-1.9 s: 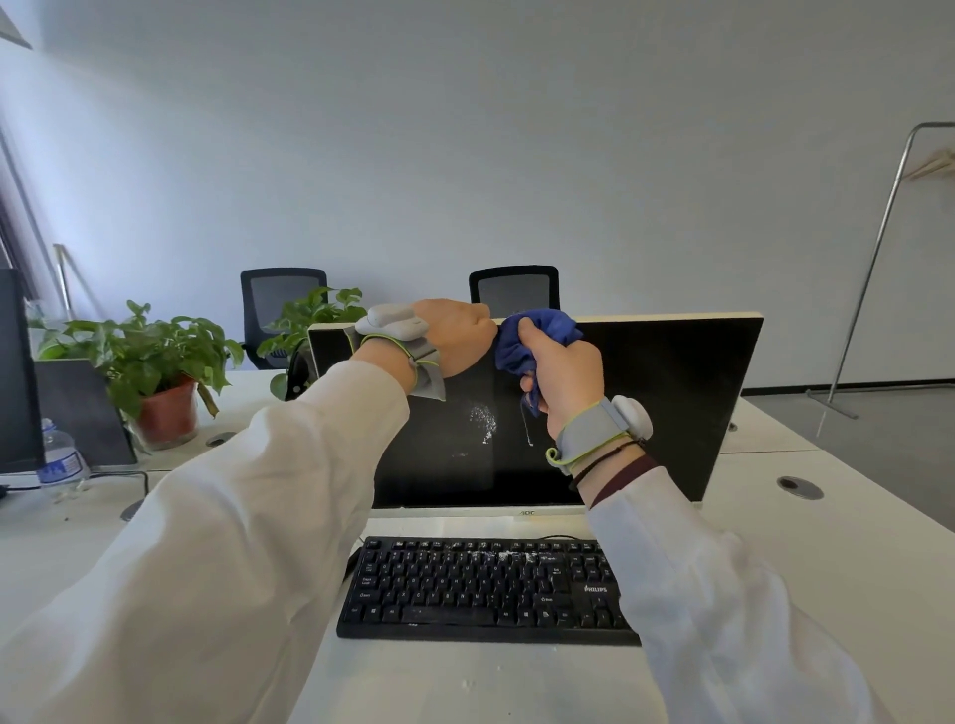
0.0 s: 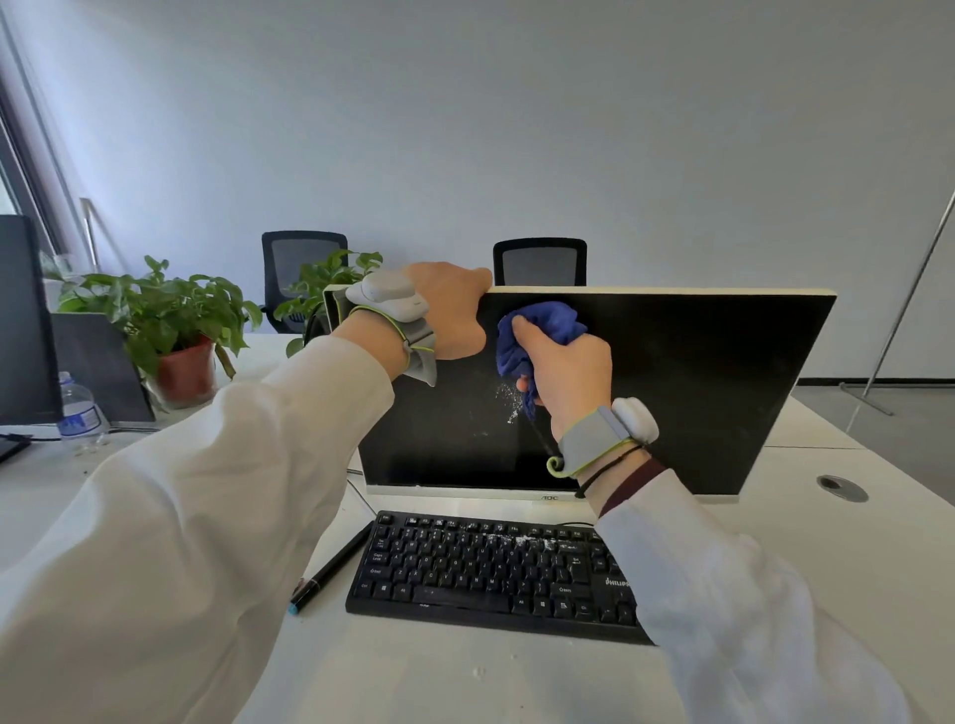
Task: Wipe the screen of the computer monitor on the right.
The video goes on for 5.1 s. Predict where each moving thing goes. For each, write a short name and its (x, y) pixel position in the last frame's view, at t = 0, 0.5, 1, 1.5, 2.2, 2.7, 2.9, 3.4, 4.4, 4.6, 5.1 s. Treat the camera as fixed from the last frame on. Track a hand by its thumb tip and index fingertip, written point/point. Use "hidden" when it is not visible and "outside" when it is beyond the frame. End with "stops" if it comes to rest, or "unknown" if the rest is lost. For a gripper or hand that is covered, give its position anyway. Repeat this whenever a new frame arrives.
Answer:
blue cleaning cloth: (534, 334) (528, 336) (541, 328) (540, 381) (545, 373) (538, 445) (549, 394) (537, 442) (514, 498) (514, 481) (514, 458)
right hand: (520, 312)/(528, 345) (513, 318)/(518, 347) (524, 315)/(529, 345) (524, 363)/(531, 394) (531, 359)/(533, 389) (522, 428)/(525, 461) (536, 379)/(534, 406) (525, 428)/(525, 458) (502, 487)/(505, 506) (501, 472)/(503, 494) (503, 448)/(503, 468)

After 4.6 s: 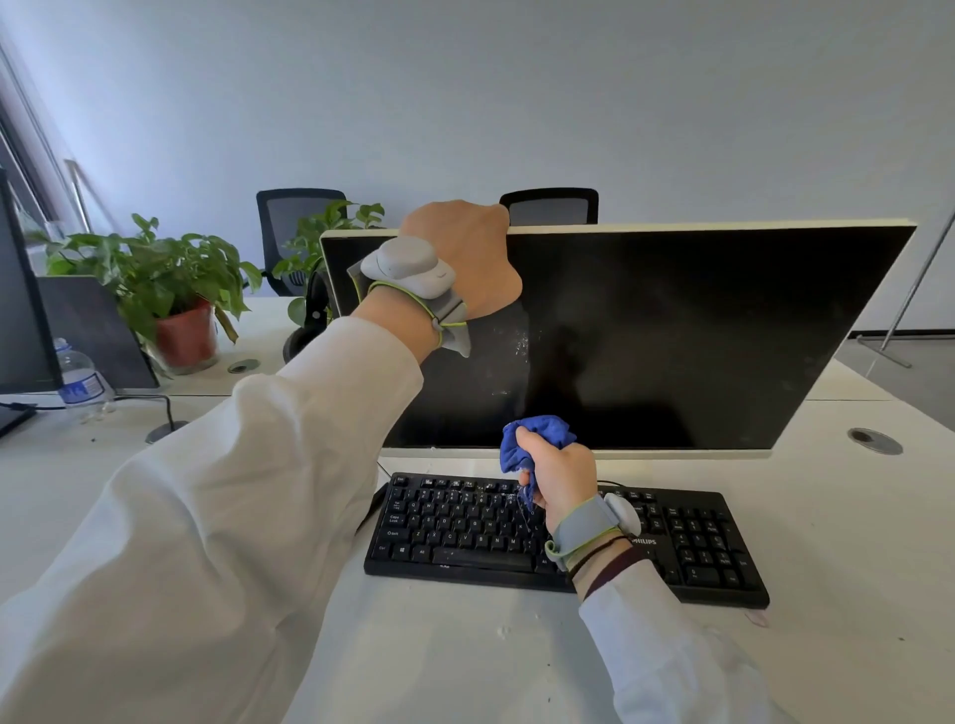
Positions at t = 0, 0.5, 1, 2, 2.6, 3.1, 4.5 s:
blue cleaning cloth: (534, 440) (536, 417) (541, 398) (518, 428) (517, 427) (524, 428) (528, 333)
right hand: (520, 432)/(523, 455) (523, 406)/(524, 427) (528, 389)/(529, 414) (506, 417)/(511, 438) (503, 411)/(500, 432) (513, 416)/(517, 444) (511, 325)/(528, 358)

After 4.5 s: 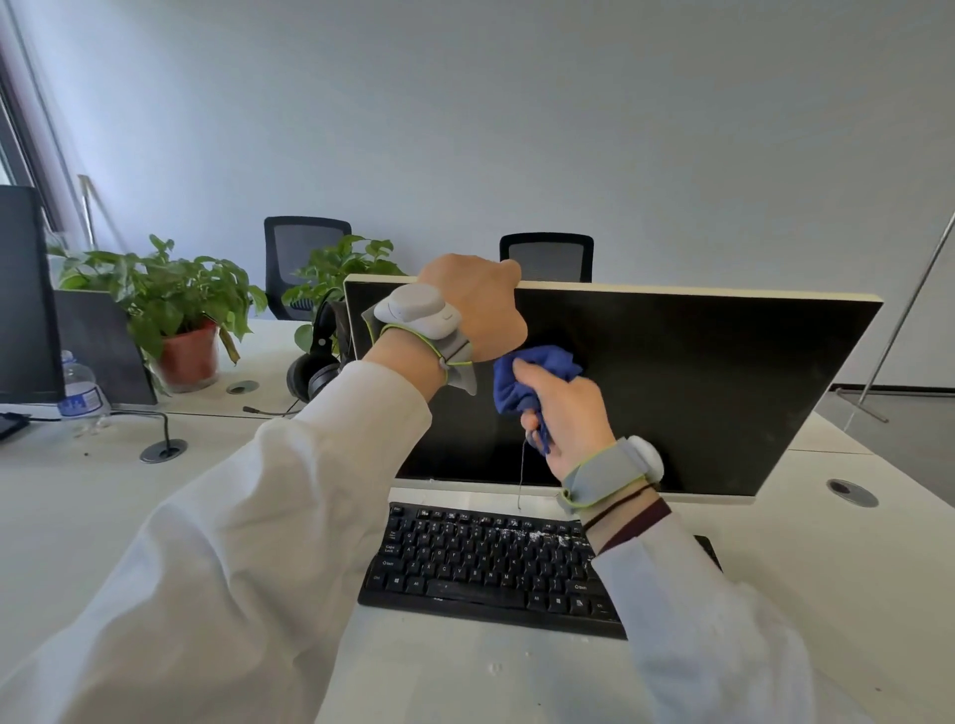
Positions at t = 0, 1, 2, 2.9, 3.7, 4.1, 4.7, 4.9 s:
blue cleaning cloth: (533, 375) (533, 410) (516, 315) (512, 422) (510, 438) (508, 392) (509, 414) (501, 475)
left hand: (498, 304)/(501, 290) (456, 256)/(434, 296) (442, 260)/(433, 293) (441, 262)/(431, 297) (371, 265)/(380, 286) (342, 325)/(361, 319) (336, 342)/(362, 358) (334, 348)/(360, 388)
right hand: (517, 366)/(532, 397) (520, 397)/(530, 427) (503, 296)/(506, 326) (497, 405)/(501, 437) (495, 425)/(497, 454) (495, 375)/(496, 413) (498, 401)/(499, 426) (487, 461)/(495, 488)

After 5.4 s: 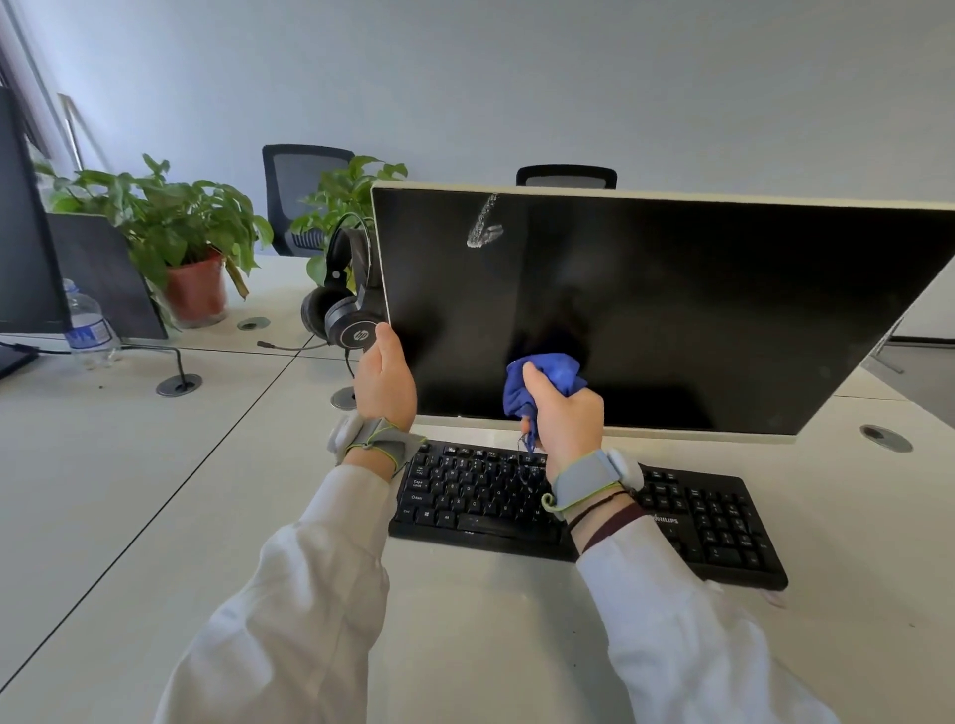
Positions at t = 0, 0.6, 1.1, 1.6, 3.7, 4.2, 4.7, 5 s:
blue cleaning cloth: (540, 382) (519, 430) (511, 430) (437, 429) (598, 436) (515, 431) (444, 429) (522, 435)
right hand: (526, 369)/(526, 396) (514, 416)/(511, 433) (498, 419)/(499, 434) (430, 419)/(428, 433) (588, 426)/(598, 436) (506, 428)/(508, 428) (435, 422)/(442, 433) (511, 424)/(514, 441)

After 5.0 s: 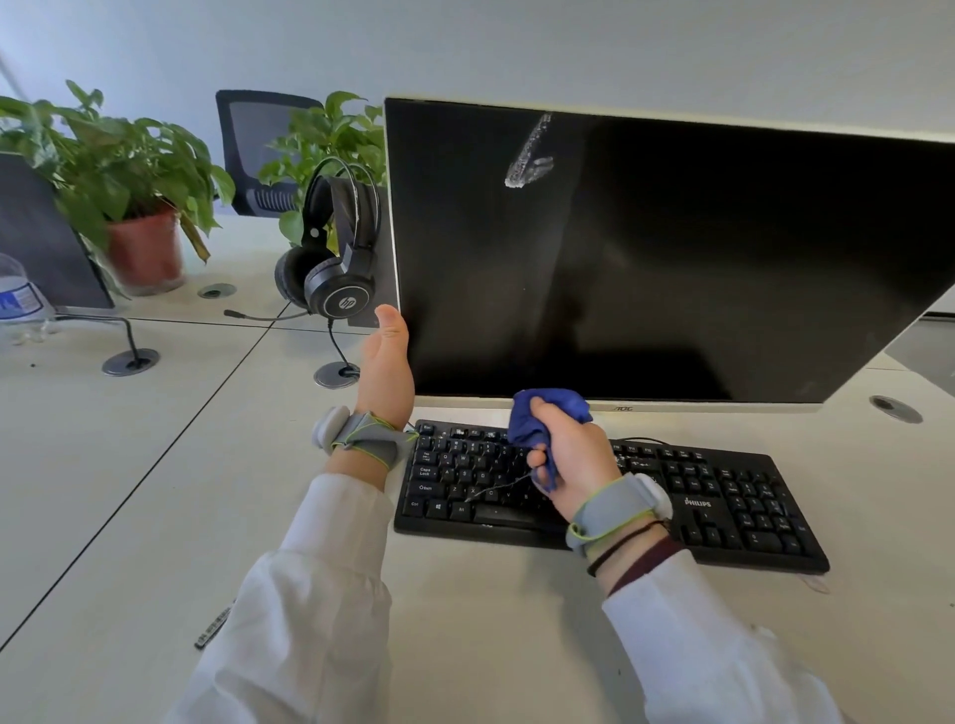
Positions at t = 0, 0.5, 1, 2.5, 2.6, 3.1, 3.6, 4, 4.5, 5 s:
blue cleaning cloth: (545, 415) (437, 405) (522, 398) (531, 346) (523, 365) (530, 331) (551, 307) (488, 410) (489, 364) (511, 333)
left hand: (388, 293)/(412, 317) (394, 295)/(411, 315) (387, 291)/(431, 309) (381, 285)/(401, 293) (379, 285)/(393, 293) (388, 276)/(394, 288) (378, 285)/(384, 295) (388, 297)/(419, 316) (393, 283)/(426, 294) (387, 296)/(390, 324)
right hand: (531, 403)/(535, 422) (407, 404)/(410, 414) (519, 378)/(508, 396) (525, 332)/(532, 355) (516, 348)/(525, 369) (523, 312)/(533, 338) (545, 290)/(551, 330) (481, 399)/(495, 413) (482, 352)/(498, 370) (504, 317)/(518, 348)

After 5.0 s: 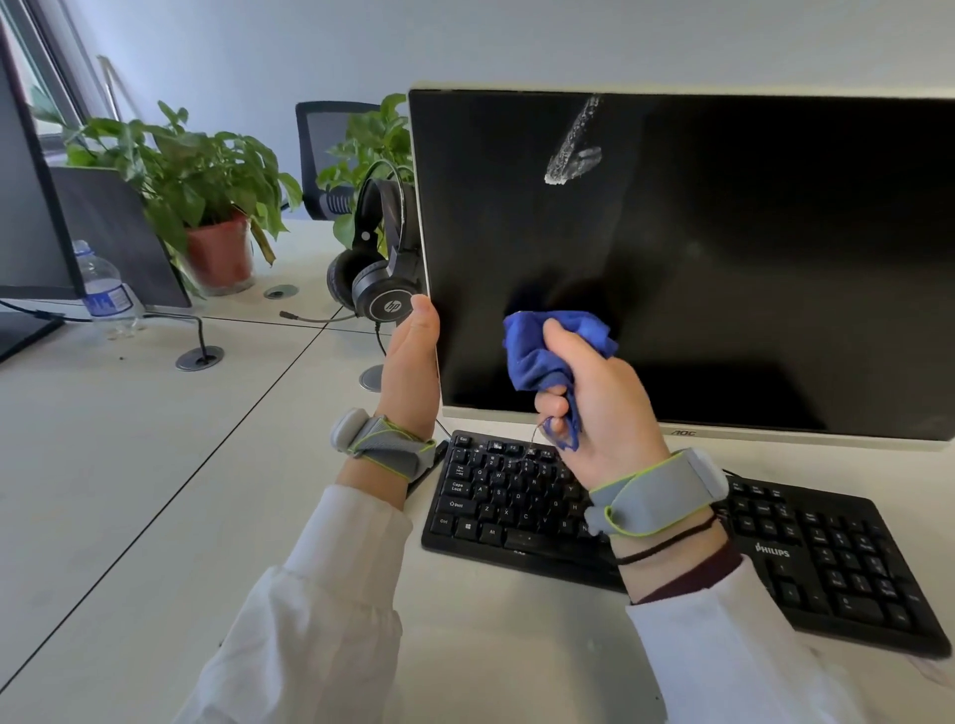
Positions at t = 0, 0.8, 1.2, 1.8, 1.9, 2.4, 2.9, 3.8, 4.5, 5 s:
blue cleaning cloth: (549, 346) (558, 387) (582, 296) (605, 270) (595, 311) (617, 239) (633, 176) (612, 216) (603, 152) (587, 167)
left hand: (420, 303)/(427, 331) (421, 216)/(460, 237) (433, 17)/(487, 81) (423, 71)/(420, 110) (416, 72)/(418, 113) (415, 77)/(419, 112) (416, 70)/(426, 114) (416, 77)/(418, 116) (416, 85)/(426, 117) (416, 85)/(423, 117)
right hand: (543, 328)/(556, 363) (550, 369)/(559, 391) (579, 267)/(587, 306) (597, 253)/(614, 275) (587, 295)/(604, 315) (611, 224)/(634, 246) (622, 163)/(646, 193) (601, 191)/(619, 222) (589, 121)/(598, 164) (573, 140)/(585, 179)

